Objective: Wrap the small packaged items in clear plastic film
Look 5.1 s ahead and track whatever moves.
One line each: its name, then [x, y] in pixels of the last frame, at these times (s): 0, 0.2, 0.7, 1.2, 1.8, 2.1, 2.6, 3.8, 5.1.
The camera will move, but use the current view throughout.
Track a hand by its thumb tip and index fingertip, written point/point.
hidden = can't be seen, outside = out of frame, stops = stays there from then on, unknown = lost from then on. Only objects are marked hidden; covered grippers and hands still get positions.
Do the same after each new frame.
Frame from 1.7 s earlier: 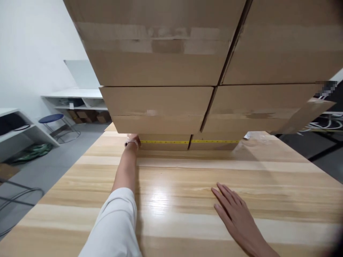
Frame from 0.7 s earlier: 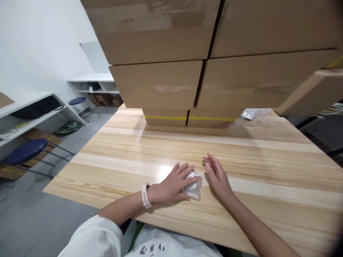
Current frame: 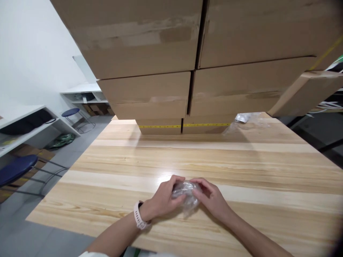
clear plastic film: [187, 196] [188, 192] [190, 187] [200, 178] [184, 171] [185, 182] [172, 188] [183, 193] [189, 181]
small shiny packet of metal parts: hidden hidden hidden [201, 177] [184, 171] [181, 176] [175, 188] hidden hidden
small shiny packet of metal parts: hidden hidden hidden [211, 174] [190, 172] [189, 179] [185, 194] hidden hidden
left hand: [185, 196]/[186, 181] [184, 184]/[179, 182] [187, 208]/[191, 177] [168, 183]/[170, 171] [179, 171]/[185, 156] [180, 179]/[186, 177] [176, 209]/[182, 207] [192, 217]/[194, 206] [186, 218]/[191, 206]
right hand: [191, 189]/[188, 183] [196, 183]/[191, 179] [197, 186]/[195, 169] [222, 166]/[220, 167] [194, 170]/[191, 160] [201, 188]/[192, 182] [194, 211]/[194, 204] [194, 184]/[188, 179] [197, 195]/[190, 183]

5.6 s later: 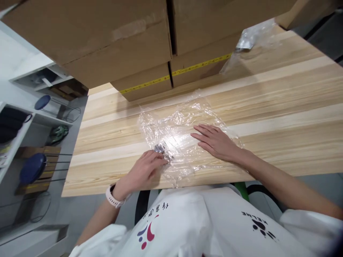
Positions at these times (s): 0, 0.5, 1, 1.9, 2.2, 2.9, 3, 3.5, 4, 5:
clear plastic film: [182, 138] [185, 140] [186, 141] [185, 140] [185, 140] [185, 140] [185, 140] [195, 135] [200, 135] [246, 89]
small shiny packet of metal parts: [160, 148] [161, 149] [162, 150] [162, 150] [164, 150] [143, 155] [152, 160] [184, 145] [189, 137] [264, 94]
small shiny packet of metal parts: [167, 157] [168, 159] [168, 160] [172, 164] [165, 146] [141, 153] [151, 157] [183, 142] [188, 134] [266, 89]
left hand: [156, 166]/[168, 162] [180, 147]/[179, 150] unknown
right hand: [198, 143]/[191, 136] [199, 144]/[192, 135] [202, 143]/[194, 135] [203, 143]/[195, 134] [203, 143]/[195, 134] [203, 143]/[195, 134] [203, 143]/[195, 134] [204, 142]/[202, 135] [199, 139]/[192, 128] [258, 92]/[275, 76]

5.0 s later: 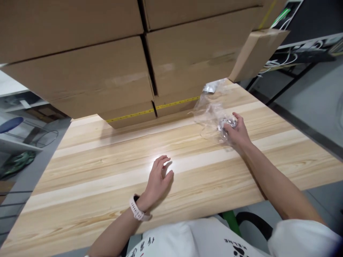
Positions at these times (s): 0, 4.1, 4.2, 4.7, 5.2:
clear plastic film: [215, 121] [217, 97] stops
clear plastic film: hidden hidden hidden [102, 128] [132, 175]
small red and white box: hidden hidden hidden [99, 125] [126, 171]
small red and white box: hidden hidden hidden [103, 130] [136, 175]

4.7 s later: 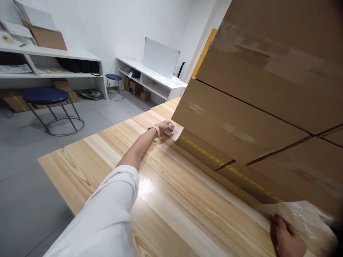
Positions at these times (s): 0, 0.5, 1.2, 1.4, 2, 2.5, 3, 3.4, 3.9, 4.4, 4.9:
clear plastic film: [170, 131] [179, 210] [212, 231] [213, 231] [212, 232] [207, 222] [208, 213] [215, 220] [215, 227] [210, 221] [217, 238]
small red and white box: [170, 127] [174, 194] [201, 208] [201, 207] [202, 206] [200, 216] [202, 210] [197, 206] [193, 205] [192, 202] [198, 217]
small red and white box: [169, 133] [179, 209] [218, 222] [219, 221] [216, 226] [218, 234] [222, 226] [215, 223] [211, 222] [209, 221] [217, 241]
left hand: [176, 127]/[176, 128] [184, 207]/[181, 196] [216, 228]/[206, 196] [217, 240]/[209, 196] [215, 231]/[203, 194] [190, 195]/[183, 192] [186, 185]/[179, 176] [178, 175]/[172, 172] [172, 170]/[167, 169] [168, 181]/[175, 173] [179, 187]/[168, 185]
right hand: [275, 216]/[275, 219] [246, 209]/[238, 204] [230, 223]/[219, 218] [232, 222]/[220, 217] [227, 230]/[214, 231] [229, 232]/[221, 232] [247, 241]/[241, 234] outside outside outside/[246, 256] outside

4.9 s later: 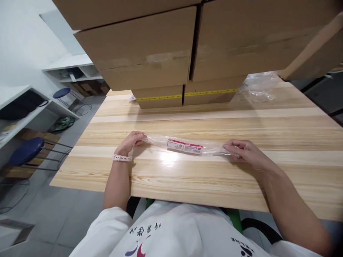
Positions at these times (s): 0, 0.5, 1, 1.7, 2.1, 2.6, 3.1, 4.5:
clear plastic film: [186, 146] [185, 140] [185, 141] [182, 137] [180, 139] [185, 153] [188, 154] [182, 149]
small red and white box: [176, 145] [175, 139] [175, 138] [176, 138] [176, 137] [182, 149] stops
small red and white box: [193, 148] [191, 142] [191, 142] [192, 136] [192, 136] [205, 145] stops
left hand: [148, 137]/[140, 141] [142, 129]/[141, 127] [158, 137]/[158, 138] [150, 129]/[149, 132] [149, 136]/[146, 138] [140, 150]/[137, 152] [187, 193]/[195, 169] [182, 197]/[191, 175]
right hand: [223, 146]/[224, 152] [230, 137]/[227, 135] [204, 146]/[200, 145] [215, 132]/[212, 131] [212, 144]/[214, 147] [223, 177]/[223, 178] [248, 151]/[245, 150] unknown

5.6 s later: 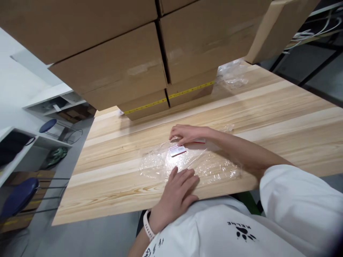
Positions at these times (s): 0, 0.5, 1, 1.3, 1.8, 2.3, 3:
clear plastic film: [189, 161] [192, 161] [195, 160] [195, 164] [199, 163] [192, 162] [192, 162]
small red and white box: [178, 151] [178, 151] [178, 151] [178, 151] [178, 151] [178, 151] [170, 151]
small red and white box: [199, 141] [199, 141] [199, 141] [199, 141] [199, 141] [196, 139] [171, 149]
left hand: [198, 196]/[199, 178] [199, 189]/[203, 177] [197, 179]/[198, 185] [193, 180]/[195, 182] [161, 143]/[161, 134] [167, 157]/[165, 143] [175, 167]/[164, 146]
right hand: [178, 145]/[171, 144] [187, 137]/[181, 134] [193, 114]/[191, 116] [210, 146]/[206, 142] [244, 142]/[240, 138] [199, 142]/[196, 138] [173, 155]/[169, 148]

